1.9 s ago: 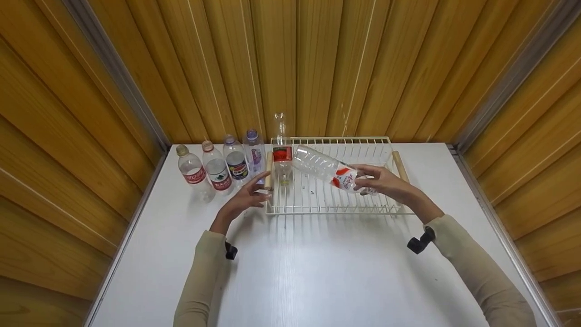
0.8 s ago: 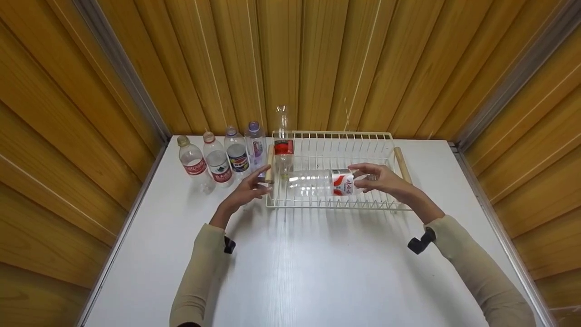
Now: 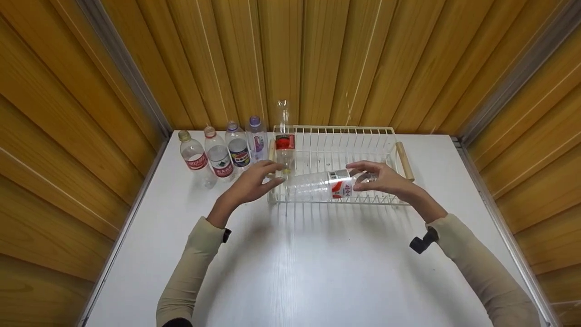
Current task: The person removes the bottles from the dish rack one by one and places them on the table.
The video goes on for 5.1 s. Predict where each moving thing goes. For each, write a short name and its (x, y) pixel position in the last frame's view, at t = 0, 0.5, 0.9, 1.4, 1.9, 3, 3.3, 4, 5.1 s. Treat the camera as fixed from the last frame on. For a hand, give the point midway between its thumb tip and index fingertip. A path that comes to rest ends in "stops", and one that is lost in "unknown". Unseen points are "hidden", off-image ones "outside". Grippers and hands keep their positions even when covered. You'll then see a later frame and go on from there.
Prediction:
clear bottle with white and red label: (328, 186) (328, 187) (325, 187) (319, 184) (296, 168) (228, 153) (220, 161) (190, 182) (176, 178)
left hand: (291, 178) (314, 195) (311, 195) (304, 190) (283, 183) (234, 176) (225, 182) (197, 196) (184, 190)
right hand: (355, 182) (353, 182) (350, 184) (359, 174) (382, 167) (415, 167) stops

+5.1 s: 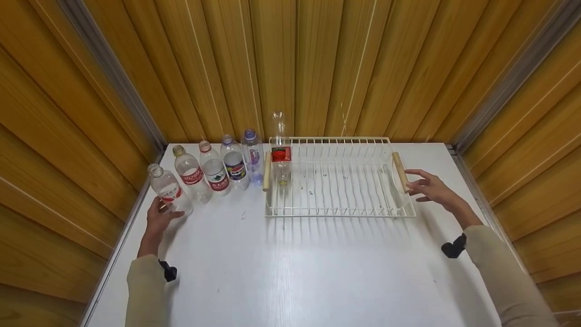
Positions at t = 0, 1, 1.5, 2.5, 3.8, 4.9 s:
left hand: (179, 206) (176, 206) (183, 221) (258, 201) (274, 190) (272, 190)
right hand: (411, 180) (410, 180) (411, 180) (411, 181) (411, 180) (341, 173)

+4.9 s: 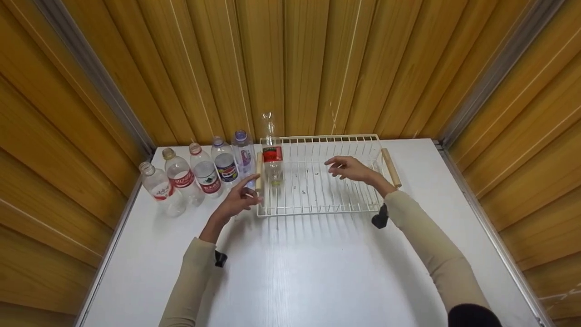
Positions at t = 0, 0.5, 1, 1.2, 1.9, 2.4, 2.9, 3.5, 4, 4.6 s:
clear bottle with red label and yellow neck ring: (271, 151) (271, 151) (271, 151) (271, 151) (273, 151) (279, 148) (295, 141) (316, 150) (330, 157) (333, 164)
right hand: (333, 171) (309, 170) (288, 160) (283, 164) (275, 168) (284, 165) (301, 158) (323, 168) (339, 178) (349, 182)

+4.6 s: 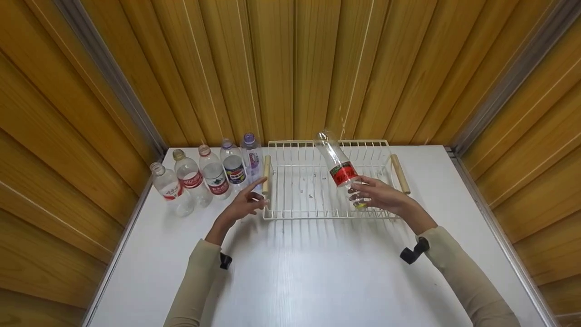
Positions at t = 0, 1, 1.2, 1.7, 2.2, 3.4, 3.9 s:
clear bottle with red label and yellow neck ring: (340, 169) (323, 191) (324, 191) (324, 193) (324, 203) (322, 213) (310, 202)
left hand: (271, 193) (272, 193) (271, 193) (272, 193) (284, 197) (302, 220) (292, 213)
right hand: (356, 188) (353, 192) (353, 192) (354, 193) (353, 199) (352, 208) (370, 196)

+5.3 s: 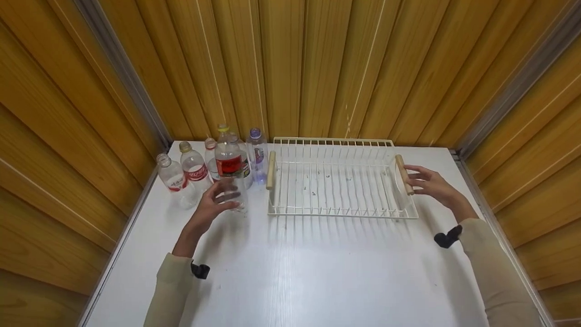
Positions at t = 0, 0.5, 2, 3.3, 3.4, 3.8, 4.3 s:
clear bottle with red label and yellow neck ring: (231, 171) (209, 178) (149, 208) (159, 195) stops
left hand: (241, 194) (223, 200) (163, 221) (169, 208) (168, 208) (160, 213) (158, 231)

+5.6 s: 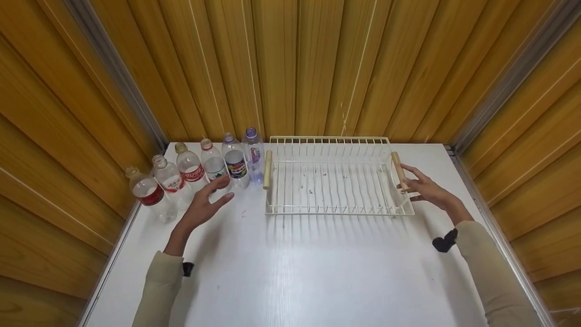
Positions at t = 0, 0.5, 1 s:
left hand: (236, 188) (248, 180) (251, 177)

